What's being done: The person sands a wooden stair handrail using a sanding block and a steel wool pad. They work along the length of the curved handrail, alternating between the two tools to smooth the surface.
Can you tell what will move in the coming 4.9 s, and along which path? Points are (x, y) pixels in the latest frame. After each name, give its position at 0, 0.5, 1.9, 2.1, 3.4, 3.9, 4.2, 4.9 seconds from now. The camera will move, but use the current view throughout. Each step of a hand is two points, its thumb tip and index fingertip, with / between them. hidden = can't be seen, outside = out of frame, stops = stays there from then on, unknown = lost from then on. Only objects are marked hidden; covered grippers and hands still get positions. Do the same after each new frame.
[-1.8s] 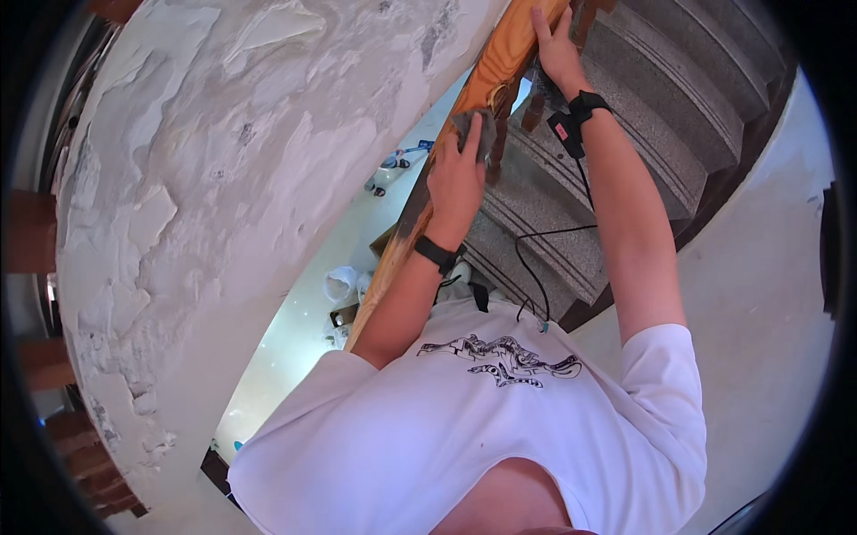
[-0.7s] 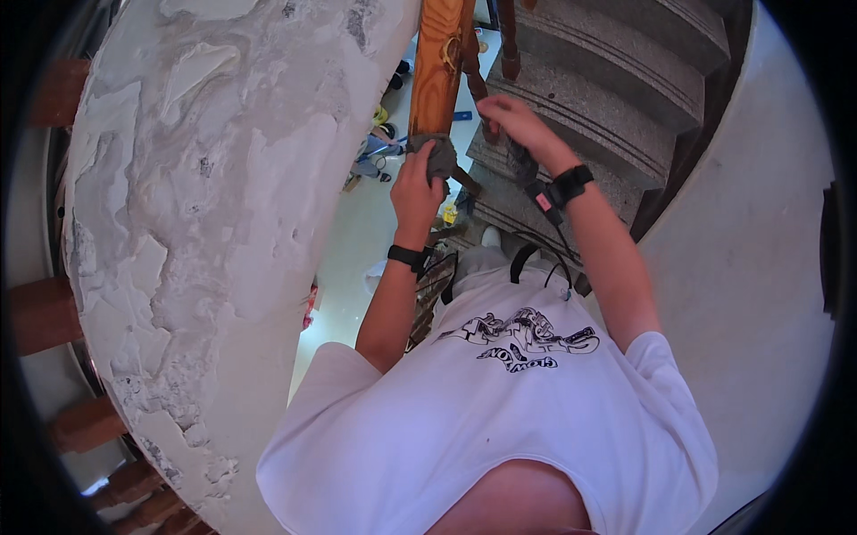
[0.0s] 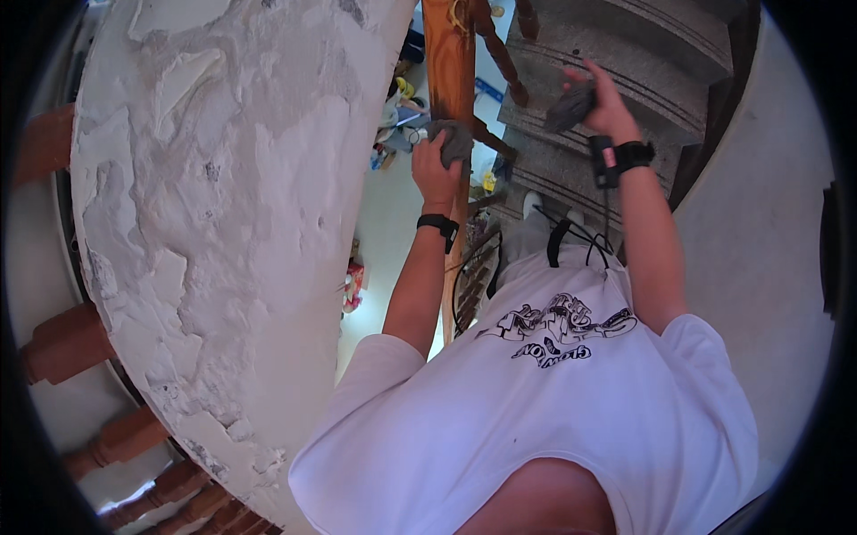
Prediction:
gray sanding pad: (453, 139) (440, 85) (447, 93) (445, 118) (443, 184) (445, 169) (447, 101) (449, 107)
steel wool pad: (569, 107) (540, 120) (500, 82) stops
left hand: (455, 155)/(443, 132) (447, 94)/(428, 76) (450, 96)/(433, 90) (449, 120)/(435, 115) (446, 180)/(439, 184) (445, 167)/(438, 168) (450, 103)/(435, 101) (457, 115)/(438, 111)
right hand: (584, 59)/(563, 69) (545, 77)/(532, 99) (465, 44)/(488, 32) (459, 41)/(480, 29) (458, 34)/(485, 19) (463, 30)/(487, 18) (458, 35)/(484, 18) (459, 37)/(487, 20)

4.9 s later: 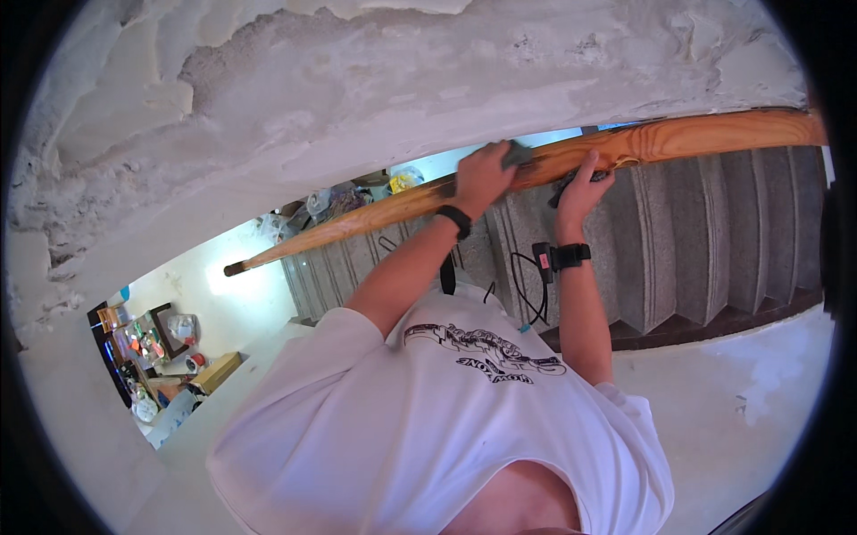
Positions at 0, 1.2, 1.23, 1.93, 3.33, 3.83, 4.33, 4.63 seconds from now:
gray sanding pad: (516, 155) (543, 145) (543, 145) (444, 167) (627, 141) stops
steel wool pad: (562, 190) (559, 191) (558, 191) (547, 230) (484, 174) (412, 182) (450, 172) (503, 152)
left hand: (512, 165)/(506, 146) (549, 154)/(540, 138) (546, 156)/(537, 140) (453, 174)/(442, 158) (495, 174)/(490, 155) (431, 176)/(432, 172) (468, 166)/(471, 162) (508, 152)/(506, 151)
right hand: (595, 152)/(607, 160) (591, 149)/(606, 154) (591, 149)/(607, 156) (539, 184)/(542, 184) (646, 133)/(678, 155) (646, 142)/(669, 153) (643, 142)/(658, 147) (640, 141)/(654, 144)

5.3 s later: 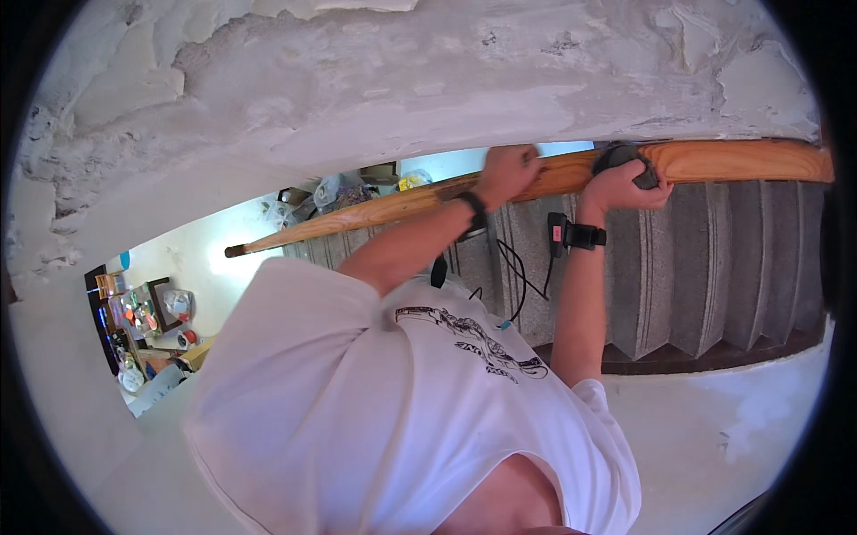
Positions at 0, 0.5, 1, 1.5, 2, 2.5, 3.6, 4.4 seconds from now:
steel wool pad: (525, 158) (487, 160) (443, 169) (495, 159) (525, 151) (482, 157) hidden hidden
left hand: (518, 161)/(517, 158) (497, 159)/(500, 158) (464, 162)/(467, 165) (504, 156)/(504, 157) (523, 147)/(523, 145) (501, 152)/(502, 156) (521, 154)/(527, 153) (577, 153)/(573, 143)

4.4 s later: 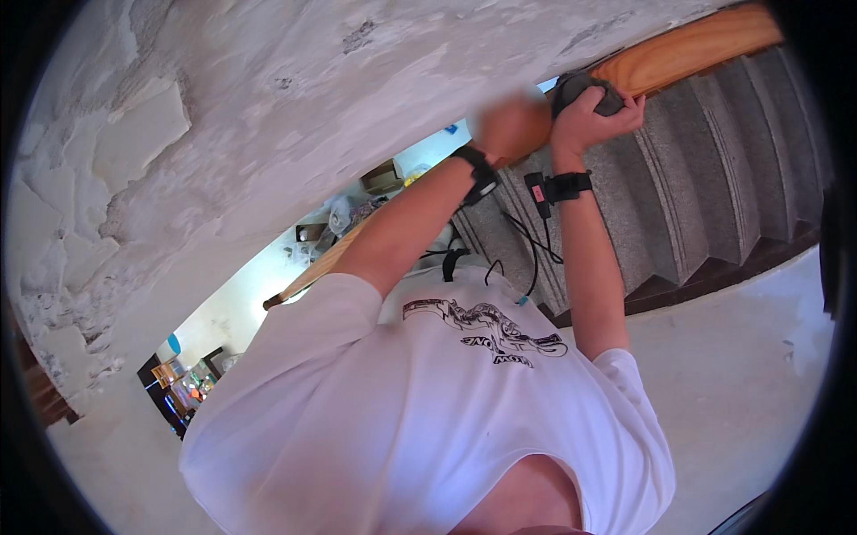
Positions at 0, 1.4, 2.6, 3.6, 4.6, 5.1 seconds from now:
steel wool pad: hidden (503, 122) (473, 170) (529, 152) (486, 171) (478, 163)
left hand: (533, 103)/(526, 94) (508, 113)/(512, 106) (490, 169)/(497, 132) (532, 156)/(539, 119) (502, 169)/(510, 134) (492, 162)/(489, 125)

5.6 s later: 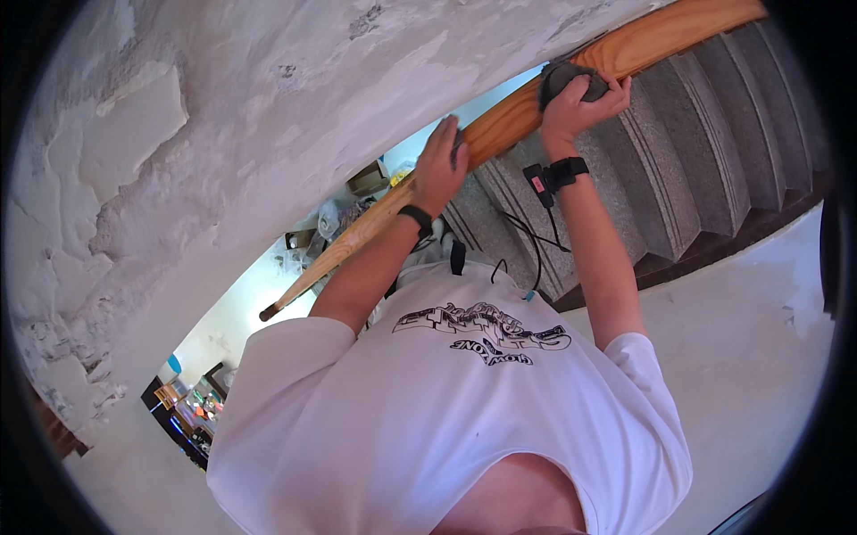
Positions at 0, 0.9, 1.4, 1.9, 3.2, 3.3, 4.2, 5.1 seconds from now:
steel wool pad: (455, 146) (430, 146) (432, 134) (451, 158) (471, 138) (491, 115) (433, 142) (449, 137)
left hand: (472, 142)/(462, 113) (443, 133)/(440, 125) (448, 122)/(449, 126) (461, 145)/(458, 124) (463, 133)/(464, 121) (487, 118)/(486, 105) (435, 137)/(438, 131) (435, 138)/(439, 131)

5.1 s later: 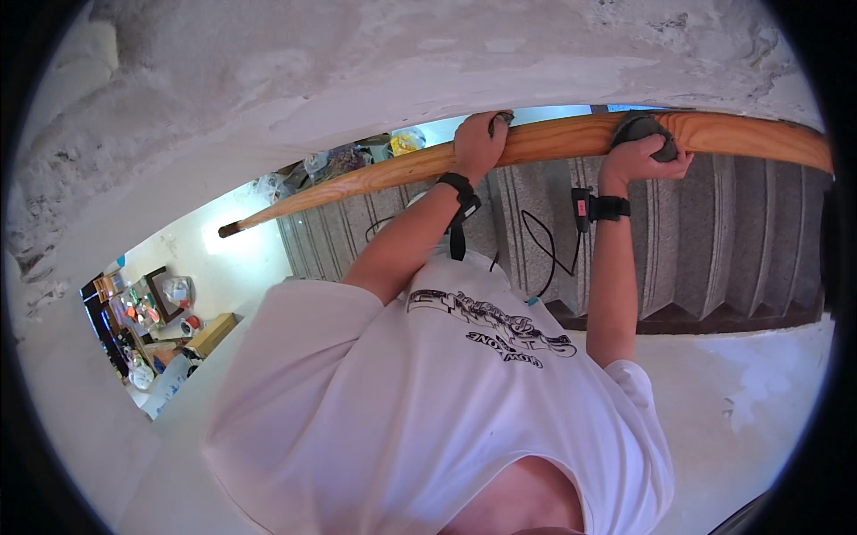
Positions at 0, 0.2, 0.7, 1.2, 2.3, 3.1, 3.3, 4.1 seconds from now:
steel wool pad: (498, 123) (433, 126) (473, 125) (479, 130) (440, 129) (469, 155) (522, 139) (527, 159)
left hand: (485, 118)/(490, 113) (446, 119)/(451, 116) (471, 125)/(474, 117) (479, 126)/(481, 116) (444, 127)/(445, 122) (465, 162)/(483, 132) (526, 153)/(535, 114) (522, 172)/(547, 142)

